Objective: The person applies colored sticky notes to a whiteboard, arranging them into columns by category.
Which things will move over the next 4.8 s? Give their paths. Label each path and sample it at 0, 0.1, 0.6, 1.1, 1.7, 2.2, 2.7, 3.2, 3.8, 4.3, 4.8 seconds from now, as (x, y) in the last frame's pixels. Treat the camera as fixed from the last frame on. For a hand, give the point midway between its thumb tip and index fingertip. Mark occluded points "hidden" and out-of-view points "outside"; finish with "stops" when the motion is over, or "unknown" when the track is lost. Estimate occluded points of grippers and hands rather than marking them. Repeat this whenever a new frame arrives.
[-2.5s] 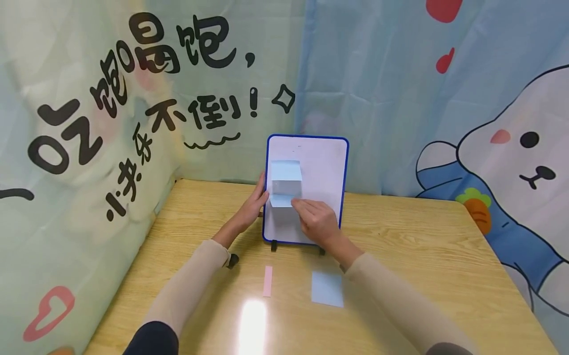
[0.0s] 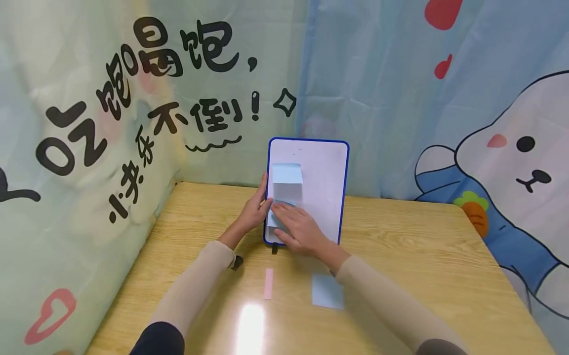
left hand: (289, 184) (288, 184) (289, 184) (289, 183) (289, 183) (290, 184) (289, 184) (290, 183) (276, 191) (262, 209) (262, 223)
right hand: (293, 215) (290, 214) (293, 215) (301, 216) (309, 218) (294, 217) (301, 218) (316, 219) (348, 225) (382, 229) (384, 236)

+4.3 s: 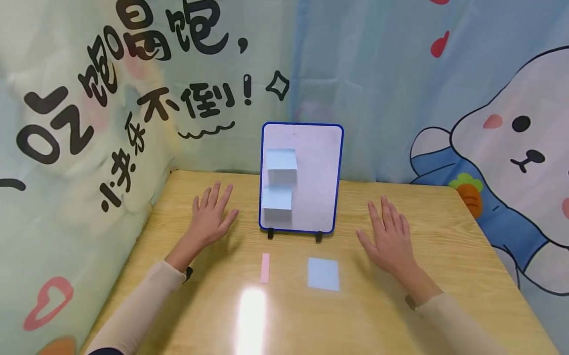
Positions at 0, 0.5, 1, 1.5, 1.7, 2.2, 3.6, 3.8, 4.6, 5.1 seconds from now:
left hand: (257, 197) (257, 211) (257, 213) (253, 207) (254, 211) (267, 229) unknown
right hand: (376, 214) (379, 221) (379, 223) (362, 224) (342, 228) (290, 251) (285, 269) (286, 269) (285, 262) (284, 251)

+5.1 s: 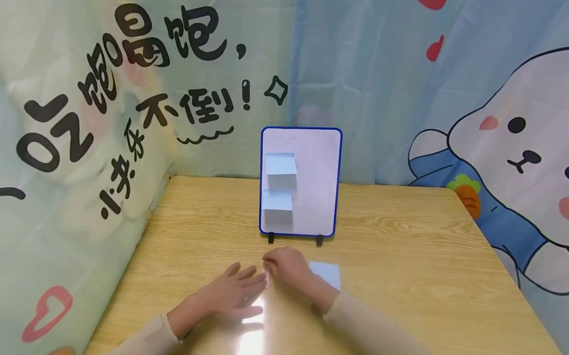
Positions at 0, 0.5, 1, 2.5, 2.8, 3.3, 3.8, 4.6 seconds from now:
narrow pink sticky note: (266, 265) (267, 259) (270, 256) hidden (273, 251) (276, 248) (284, 250) (314, 217)
right hand: (284, 254) (287, 246) (290, 242) unknown

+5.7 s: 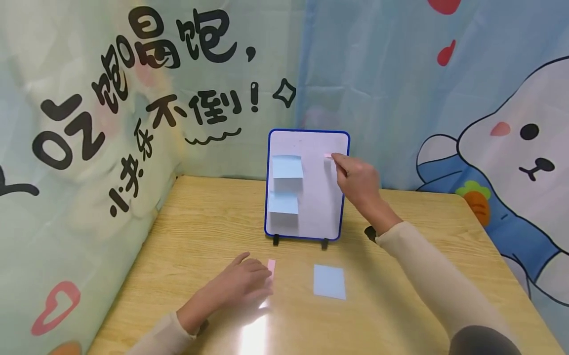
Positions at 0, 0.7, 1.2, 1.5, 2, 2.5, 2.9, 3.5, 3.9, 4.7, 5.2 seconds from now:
narrow pink sticky note: (329, 157) (324, 166) (324, 168) (323, 170) hidden hidden hidden hidden hidden (323, 172) (322, 175)
left hand: (290, 275) (299, 268) (328, 199) (337, 177) (342, 177) stops
right hand: (348, 160) (339, 174) (339, 177) (339, 177) (340, 179) (340, 182) (339, 182) (339, 182) (340, 181) (340, 183) (341, 201)

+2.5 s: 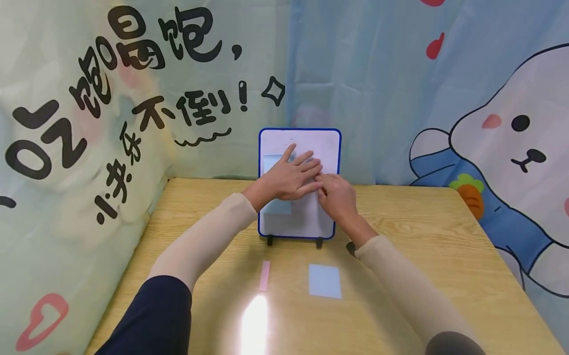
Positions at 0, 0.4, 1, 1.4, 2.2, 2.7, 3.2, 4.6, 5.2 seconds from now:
right hand: (332, 180) (332, 180) (332, 180) (332, 179) (332, 182) (333, 200) (353, 217) (376, 238) (367, 240)

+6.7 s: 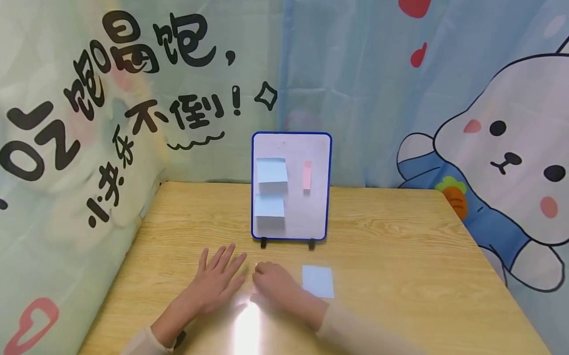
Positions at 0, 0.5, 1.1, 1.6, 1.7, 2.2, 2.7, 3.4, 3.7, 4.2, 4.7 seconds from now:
narrow pink sticky note: (257, 276) (257, 274) (257, 273) (256, 271) (256, 271) (256, 270) (256, 269) (254, 273) (255, 267) (257, 263) (260, 258)
left hand: (265, 260) (268, 265) (267, 269) (267, 269) (268, 269) (269, 277) (275, 287) stops
right hand: (275, 281) (276, 282) (276, 282) (277, 283) (277, 284) (279, 281) (275, 271) (274, 260) (275, 255) (278, 249) (282, 245)

